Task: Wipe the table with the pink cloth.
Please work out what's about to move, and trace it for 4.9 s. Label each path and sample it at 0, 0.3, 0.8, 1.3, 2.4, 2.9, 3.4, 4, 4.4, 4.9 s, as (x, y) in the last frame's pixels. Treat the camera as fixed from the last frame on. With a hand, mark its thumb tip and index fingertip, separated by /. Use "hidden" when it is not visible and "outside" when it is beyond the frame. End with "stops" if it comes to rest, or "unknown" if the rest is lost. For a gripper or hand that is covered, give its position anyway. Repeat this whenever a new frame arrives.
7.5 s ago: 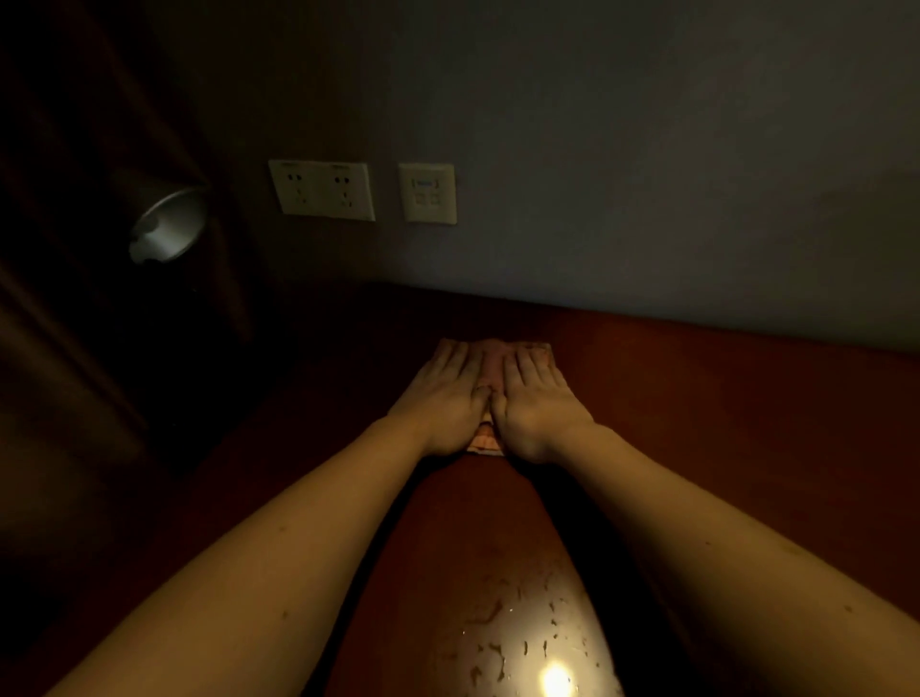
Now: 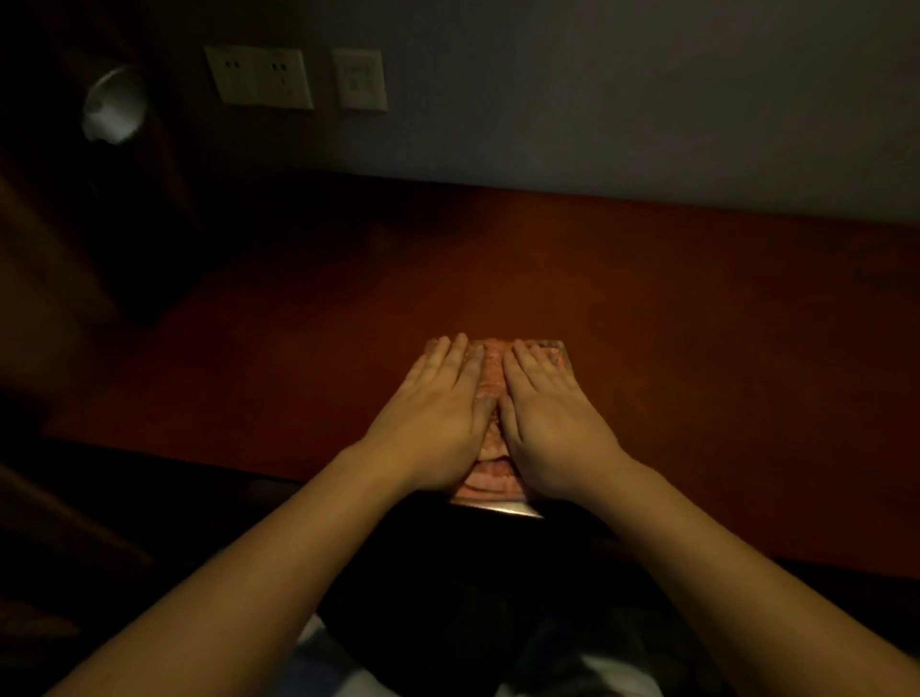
pink cloth: (494, 414) (493, 397) (492, 405) (492, 369) (488, 313) (488, 305) (486, 295) (487, 294) (485, 284) (485, 274)
left hand: (493, 387)/(478, 338) (489, 352)/(482, 326) (476, 347)/(469, 361) (482, 311)/(467, 334) (481, 263)/(472, 280) (478, 261)/(470, 271) (477, 251)/(472, 257) (480, 248)/(469, 261) (478, 240)/(468, 254) (473, 235)/(469, 246)
right hand: (500, 393)/(506, 342) (508, 355)/(510, 350) (512, 361)/(521, 374) (502, 321)/(516, 343) (498, 268)/(510, 292) (497, 266)/(511, 285) (503, 262)/(511, 277) (501, 253)/(511, 276) (499, 241)/(510, 265) (500, 246)/(506, 256)

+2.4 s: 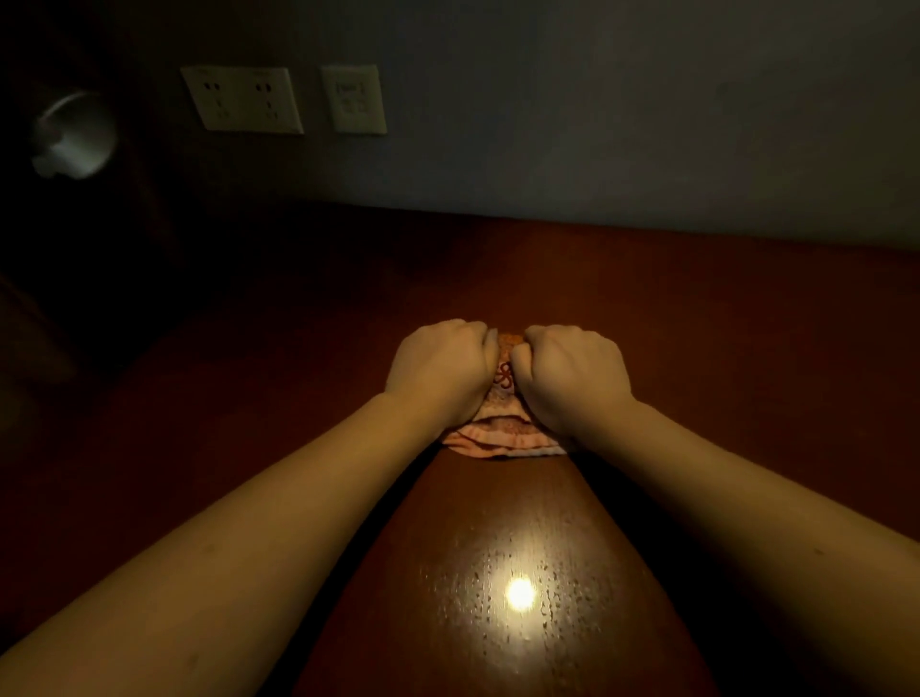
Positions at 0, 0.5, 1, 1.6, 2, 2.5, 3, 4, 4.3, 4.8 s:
pink cloth: (505, 391) (504, 378) (502, 364) (502, 362) (500, 346) (501, 333) (502, 317) (500, 300) (501, 294) (500, 276)
left hand: (495, 328)/(484, 345) (491, 323)/(481, 333) (490, 309)/(484, 313) (494, 304)/(481, 317) (491, 292)/(479, 306) (485, 284)/(480, 295) (490, 262)/(480, 294) (485, 247)/(478, 276) (487, 245)/(478, 269) (485, 230)/(479, 249)
right hand: (517, 334)/(533, 365) (516, 329)/(534, 354) (523, 322)/(533, 343) (520, 311)/(533, 340) (518, 294)/(532, 324) (519, 299)/(527, 312) (517, 277)/(526, 296) (509, 250)/(524, 276) (516, 264)/(527, 276) (515, 242)/(523, 258)

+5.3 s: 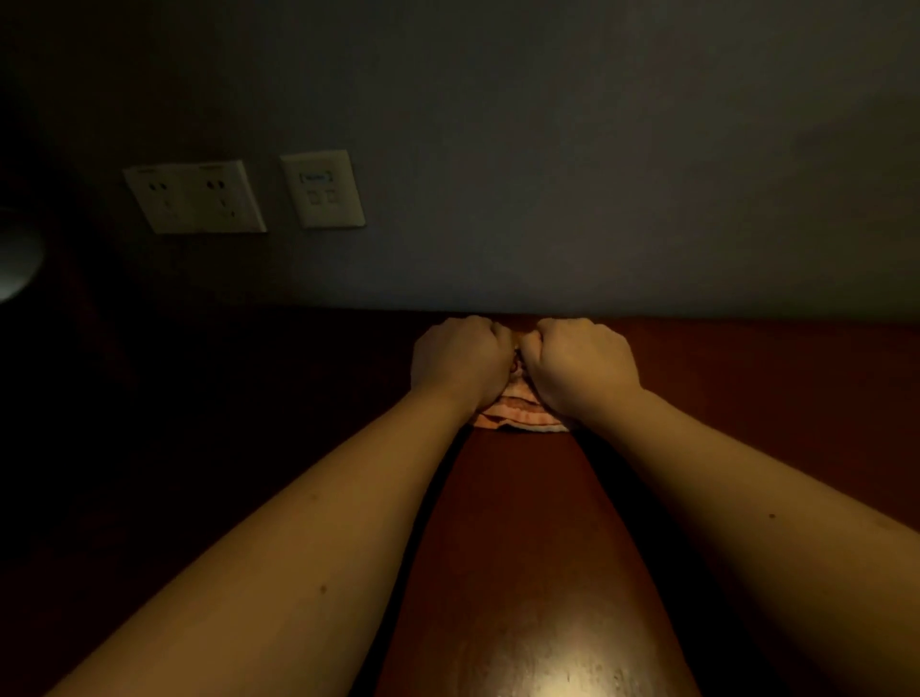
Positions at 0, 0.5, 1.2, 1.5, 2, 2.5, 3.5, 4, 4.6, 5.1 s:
pink cloth: (517, 378) (518, 358) (526, 344) (542, 338) (631, 345) (648, 363) (664, 412) (673, 439) (678, 443) (698, 469)
left hand: (496, 317)/(488, 341) (503, 301)/(489, 322) (505, 287)/(492, 306) (526, 282)/(514, 304) (612, 291)/(594, 308) (621, 302)/(606, 318) (647, 344)/(628, 365) (653, 364)/(635, 382) (653, 371)/(638, 391) (664, 393)/(655, 409)
right hand: (531, 332)/(540, 346) (536, 312)/(542, 329) (528, 300)/(538, 311) (548, 293)/(557, 308) (637, 304)/(653, 316) (662, 318)/(666, 333) (690, 366)/(689, 374) (700, 390)/(700, 391) (705, 375)/(710, 404) (728, 398)/(725, 421)

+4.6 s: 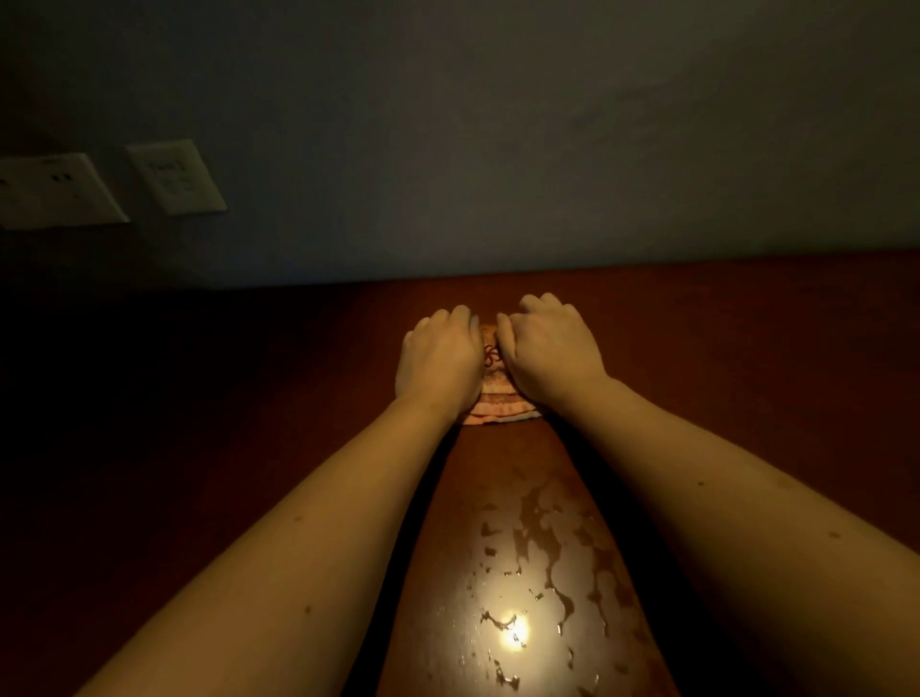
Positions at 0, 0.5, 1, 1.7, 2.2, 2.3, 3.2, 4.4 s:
pink cloth: (492, 371) (502, 387) (508, 424) (504, 424) (508, 462) (508, 450) (509, 468) (525, 567)
left hand: (467, 318)/(465, 335) (472, 334)/(473, 347) (474, 362)/(472, 370) (471, 371)/(471, 373) (471, 408)/(469, 408) (474, 390)/(472, 398) (479, 406)/(475, 414) (496, 482)/(489, 482)
right hand: (502, 317)/(517, 339) (514, 332)/(523, 350) (512, 355)/(525, 384) (512, 361)/(524, 389) (523, 404)/(535, 421) (527, 398)/(538, 418) (531, 413)/(541, 426) (542, 486)/(561, 528)

